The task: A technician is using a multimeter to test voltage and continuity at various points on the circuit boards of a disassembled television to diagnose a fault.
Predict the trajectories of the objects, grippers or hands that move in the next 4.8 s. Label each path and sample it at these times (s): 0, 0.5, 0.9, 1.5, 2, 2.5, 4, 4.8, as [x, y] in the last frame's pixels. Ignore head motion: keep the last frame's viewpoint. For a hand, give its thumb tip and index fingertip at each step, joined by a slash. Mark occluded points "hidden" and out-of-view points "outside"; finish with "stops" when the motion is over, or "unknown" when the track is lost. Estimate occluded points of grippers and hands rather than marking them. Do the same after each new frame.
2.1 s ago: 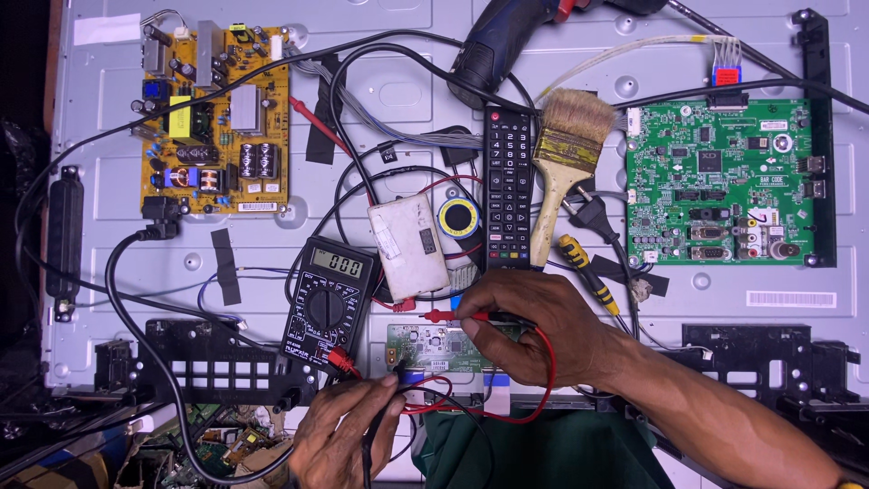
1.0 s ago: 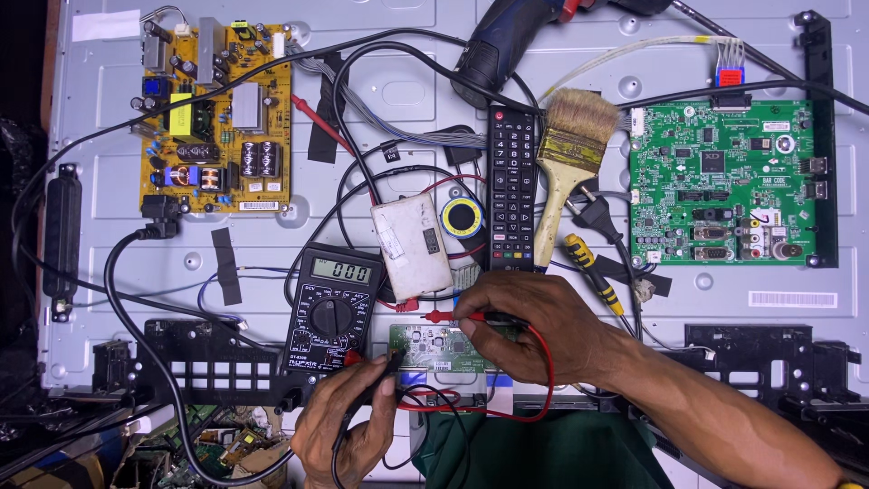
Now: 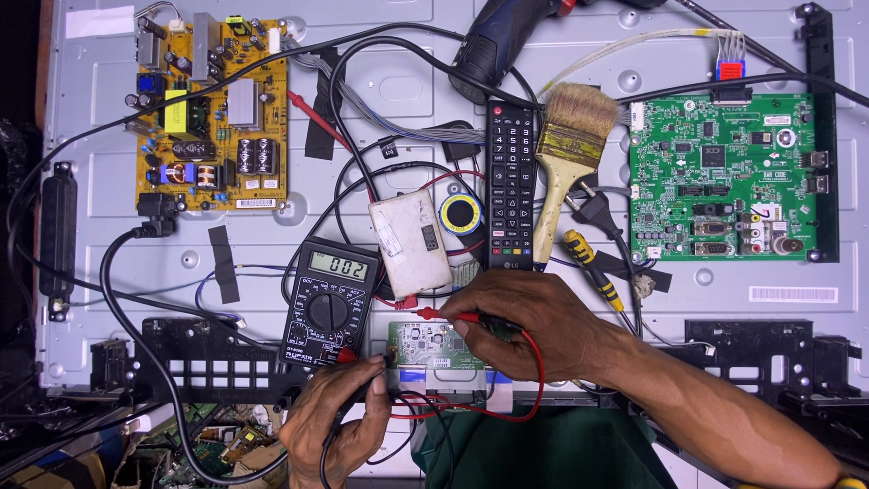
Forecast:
red test probe: [462, 316] [467, 320] [473, 324] [471, 322] [474, 321] [476, 320] [482, 321] [470, 324]
left hand: [378, 381]/[373, 366] [376, 388]/[385, 374] [377, 384]/[387, 380] [377, 382]/[391, 374] stops
right hand: [456, 323]/[442, 316] [460, 323]/[441, 321] [468, 324]/[451, 327] [468, 321]/[450, 331] [472, 322]/[455, 330] [475, 321]/[461, 327] [484, 322]/[463, 328] [465, 323]/[441, 329]

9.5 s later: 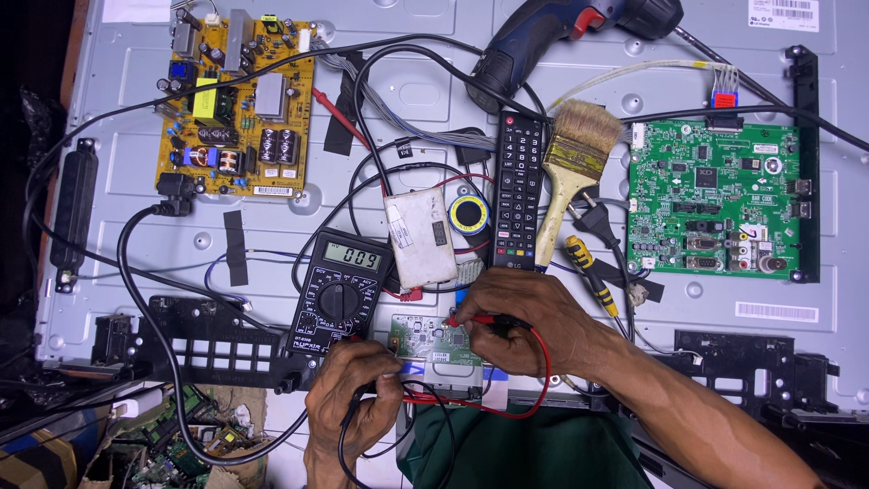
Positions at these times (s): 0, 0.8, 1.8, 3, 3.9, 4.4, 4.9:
right hand: [477, 319]/[458, 323] [478, 320]/[463, 325] [478, 319]/[458, 324] [476, 318]/[460, 326] [451, 328]/[440, 322] stops

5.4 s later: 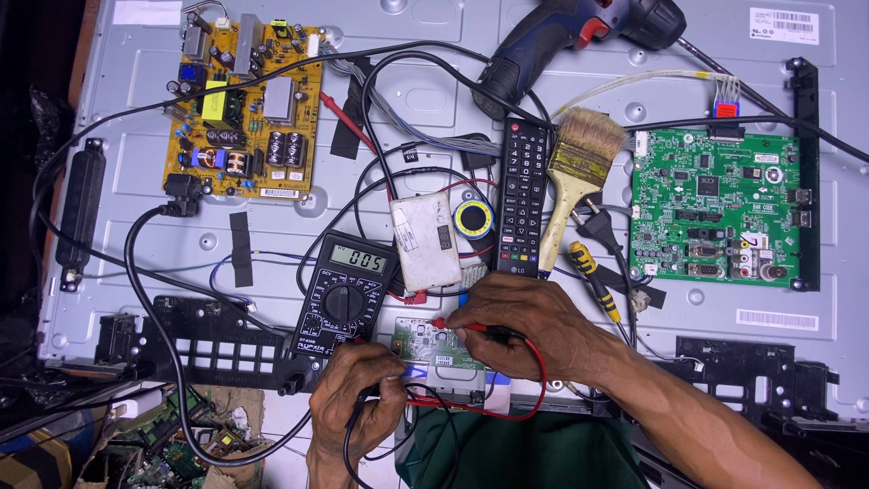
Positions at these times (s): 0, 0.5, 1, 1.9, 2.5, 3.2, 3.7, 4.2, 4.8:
red test probe: [475, 327] [475, 327] [475, 326] [478, 332] [478, 333] [478, 333] [478, 332] [478, 332] [451, 317]
right hand: [459, 331]/[447, 326] [459, 334]/[446, 325] [458, 330]/[444, 324] [455, 336]/[436, 326] [456, 338]/[436, 325] [456, 338]/[436, 325] [456, 338]/[436, 325] [456, 336]/[436, 324] [453, 337]/[429, 326]

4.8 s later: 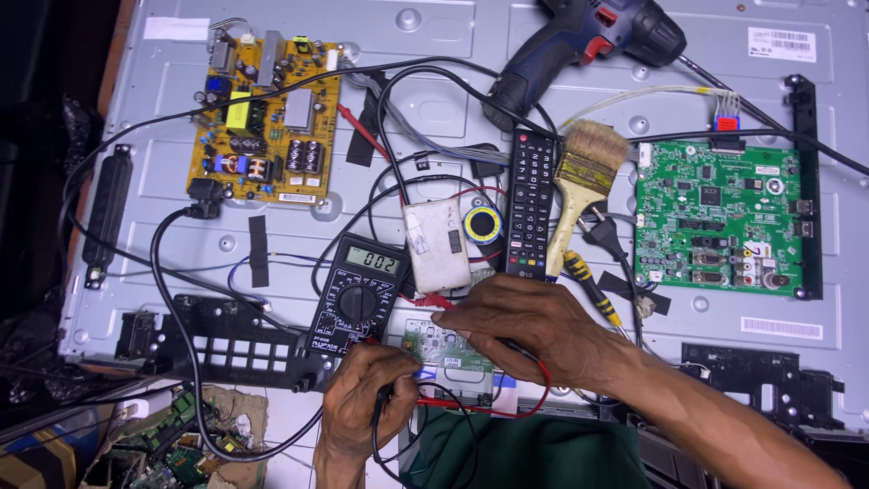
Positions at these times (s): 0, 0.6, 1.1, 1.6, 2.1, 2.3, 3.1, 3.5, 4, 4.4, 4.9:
black digital multimeter: [358, 300] [340, 310] [340, 314] [353, 301] stops
red test probe: [462, 314] [349, 294] [336, 307] [344, 280] [408, 391] [461, 482] [529, 318] [558, 331] [568, 329] [567, 347] [565, 340]
black test probe: [388, 387] [386, 389] [388, 389] [385, 389] [384, 390] [387, 387] [384, 387] [379, 380] [383, 376] stops
left hand: [402, 369]/[414, 361] [404, 371]/[412, 362] [403, 369]/[415, 362] [401, 368]/[412, 362] [403, 369]/[413, 364] [405, 369]/[410, 368] [406, 369]/[411, 361] [396, 368]/[404, 362] [400, 368]/[406, 357] [390, 361]/[383, 339] [394, 368]/[394, 348]
right hand: [463, 333]/[440, 322] [358, 312]/[349, 311] [348, 314]/[345, 321] [362, 305]/[345, 309] outside outside/[475, 482] [534, 329]/[509, 309] [537, 335]/[523, 314] [549, 330]/[541, 320] [548, 347]/[532, 344] [548, 341]/[535, 336]

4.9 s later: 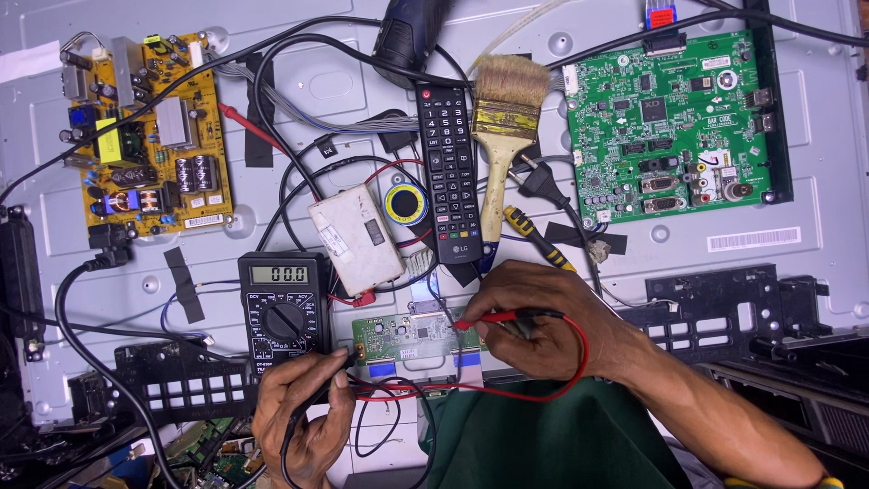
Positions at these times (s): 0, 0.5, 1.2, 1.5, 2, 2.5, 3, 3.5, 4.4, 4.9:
red test probe: [498, 318] [456, 296] [500, 299] [503, 295] [478, 299] [465, 319] [469, 310] [469, 301] [498, 294] [497, 289]
right hand: [480, 323]/[465, 320] [442, 309]/[427, 291] [499, 301]/[486, 314] [501, 299]/[487, 311] [463, 303]/[454, 314] [450, 323]/[435, 333] [452, 313]/[437, 317] [456, 307]/[439, 303] [502, 301]/[473, 312] [498, 295]/[474, 301]

